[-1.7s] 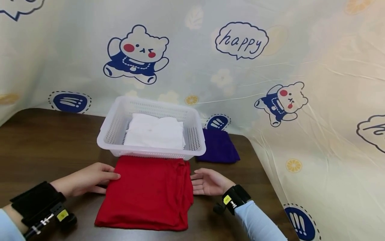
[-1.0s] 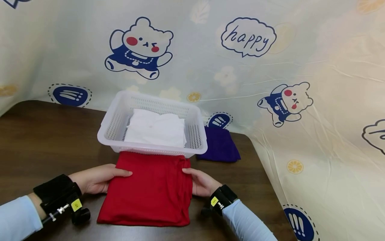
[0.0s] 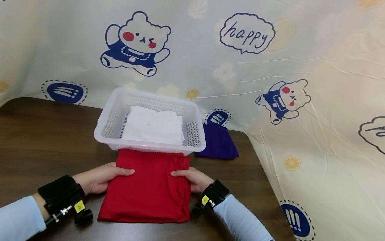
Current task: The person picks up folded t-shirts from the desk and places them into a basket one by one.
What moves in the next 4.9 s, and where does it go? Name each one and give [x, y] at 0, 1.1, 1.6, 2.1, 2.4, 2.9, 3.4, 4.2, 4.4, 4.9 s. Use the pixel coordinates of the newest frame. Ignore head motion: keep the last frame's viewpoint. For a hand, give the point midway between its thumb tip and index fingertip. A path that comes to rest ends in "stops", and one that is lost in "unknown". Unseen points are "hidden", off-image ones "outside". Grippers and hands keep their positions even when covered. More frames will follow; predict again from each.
folded red t-shirt: [149, 186] [150, 185] [152, 183] [151, 181] [152, 180] [153, 184] [155, 181] [156, 161] [156, 154] [158, 142]
left hand: [130, 170] [129, 168] [129, 164] [128, 159] [129, 158] [129, 164] [129, 163] [129, 145] [128, 139] [130, 128]
right hand: [165, 173] [169, 174] [172, 171] [175, 167] [175, 166] [176, 170] [179, 169] [180, 152] [180, 146] [182, 135]

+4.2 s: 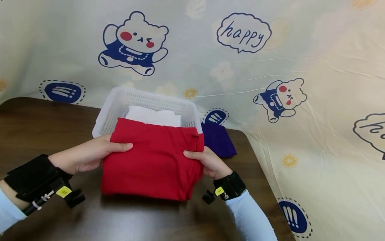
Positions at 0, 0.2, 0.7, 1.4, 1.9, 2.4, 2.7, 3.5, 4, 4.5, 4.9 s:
folded red t-shirt: [154, 159] [154, 153] [157, 141] [156, 128] [156, 126] [159, 122] [161, 119] [160, 117] [157, 115] stops
left hand: [127, 144] [127, 138] [128, 127] [130, 113] [131, 109] [135, 105] [137, 103] [136, 103] [134, 101] [133, 104] [132, 104]
right hand: [178, 151] [178, 145] [180, 133] [176, 121] [175, 119] [177, 116] [179, 114] [177, 114] [174, 114] stops

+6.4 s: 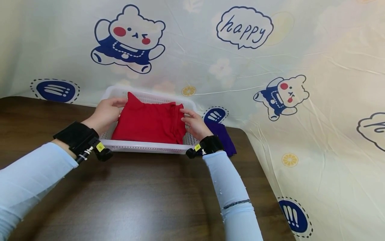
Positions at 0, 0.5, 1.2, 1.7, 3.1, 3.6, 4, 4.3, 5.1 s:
right hand: [175, 113] [173, 117] [170, 123] [170, 126] [169, 125] [170, 123] [176, 115] [190, 109] [202, 124]

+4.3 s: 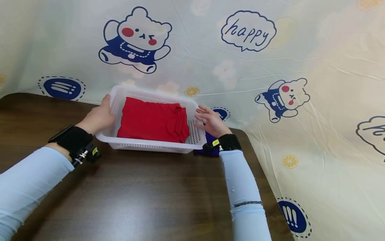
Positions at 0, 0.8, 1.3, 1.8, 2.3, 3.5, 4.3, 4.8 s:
folded dark purple t-shirt: [210, 141] [210, 141] [210, 141] [214, 137] [217, 137] [224, 147] [220, 152] [218, 157]
right hand: [193, 109] [204, 124] [198, 132] [195, 135] [195, 137] [198, 144] [198, 149] [198, 152]

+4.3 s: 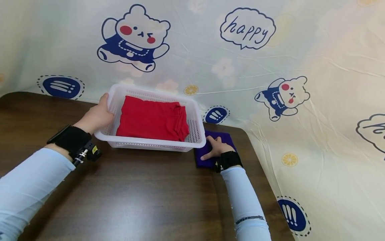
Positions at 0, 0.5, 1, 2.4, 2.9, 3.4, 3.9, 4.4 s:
folded dark purple t-shirt: [215, 149] [214, 154] [213, 158] [208, 169] [206, 172] [202, 174] [199, 174] [193, 175]
right hand: [198, 147] [198, 151] [196, 153] [186, 169] [182, 172] [178, 175] [174, 175] [167, 175]

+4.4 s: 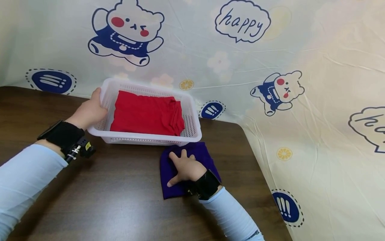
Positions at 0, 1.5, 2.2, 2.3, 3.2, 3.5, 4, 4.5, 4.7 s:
folded dark purple t-shirt: [188, 170] [167, 171] [153, 173] [150, 174] [145, 174] stops
left hand: [97, 99] [98, 100] [97, 99] [97, 99] [96, 99] [94, 98] [93, 98] [94, 106] [95, 111]
right hand: [163, 171] [139, 174] [123, 178] [120, 179] [113, 181] [112, 180] [115, 178] [135, 171] [150, 163]

